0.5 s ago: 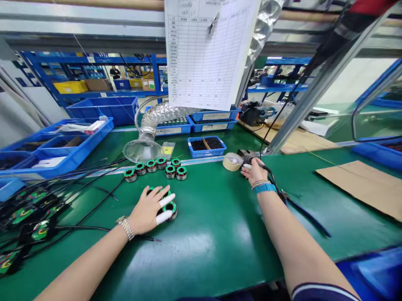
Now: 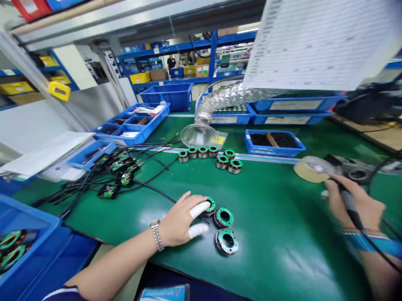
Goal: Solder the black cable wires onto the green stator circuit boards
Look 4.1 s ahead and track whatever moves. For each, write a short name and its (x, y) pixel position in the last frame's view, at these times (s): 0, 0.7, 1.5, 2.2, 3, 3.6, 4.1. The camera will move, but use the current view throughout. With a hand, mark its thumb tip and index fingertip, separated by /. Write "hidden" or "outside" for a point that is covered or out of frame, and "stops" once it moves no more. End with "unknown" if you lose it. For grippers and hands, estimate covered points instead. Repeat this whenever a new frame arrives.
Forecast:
soldering iron: (347, 201) (239, 212) (244, 207) (242, 201) (245, 203) (239, 208) (239, 206)
stator with green circuit board: (209, 207) (209, 205) (211, 207) (220, 214) (220, 222) stops
stator with green circuit board: (224, 218) (225, 215) (230, 209) (222, 195) (223, 203) stops
left hand: (209, 229)/(212, 205) (214, 214)/(211, 195) (215, 220)/(214, 196) (217, 221)/(224, 202) (200, 258)/(209, 243) (176, 190)/(178, 187) (140, 197)/(141, 198)
right hand: (328, 178)/(325, 175) (223, 222)/(224, 203) (227, 218)/(233, 196) (226, 205)/(229, 187) (225, 207)/(228, 190) stops

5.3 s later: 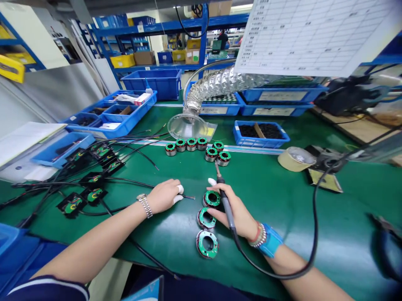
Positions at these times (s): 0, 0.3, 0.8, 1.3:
soldering iron: (225, 201) (223, 200) (228, 191) (232, 189)
black cable with control board: (129, 182) (135, 183) (141, 184) (145, 181)
left hand: (182, 199)/(182, 199) (183, 186)/(187, 184) (206, 192)/(209, 194) (205, 192)/(209, 191)
right hand: (210, 210)/(212, 189) (210, 208)/(209, 190) (212, 190)/(215, 180) (211, 188)/(217, 178)

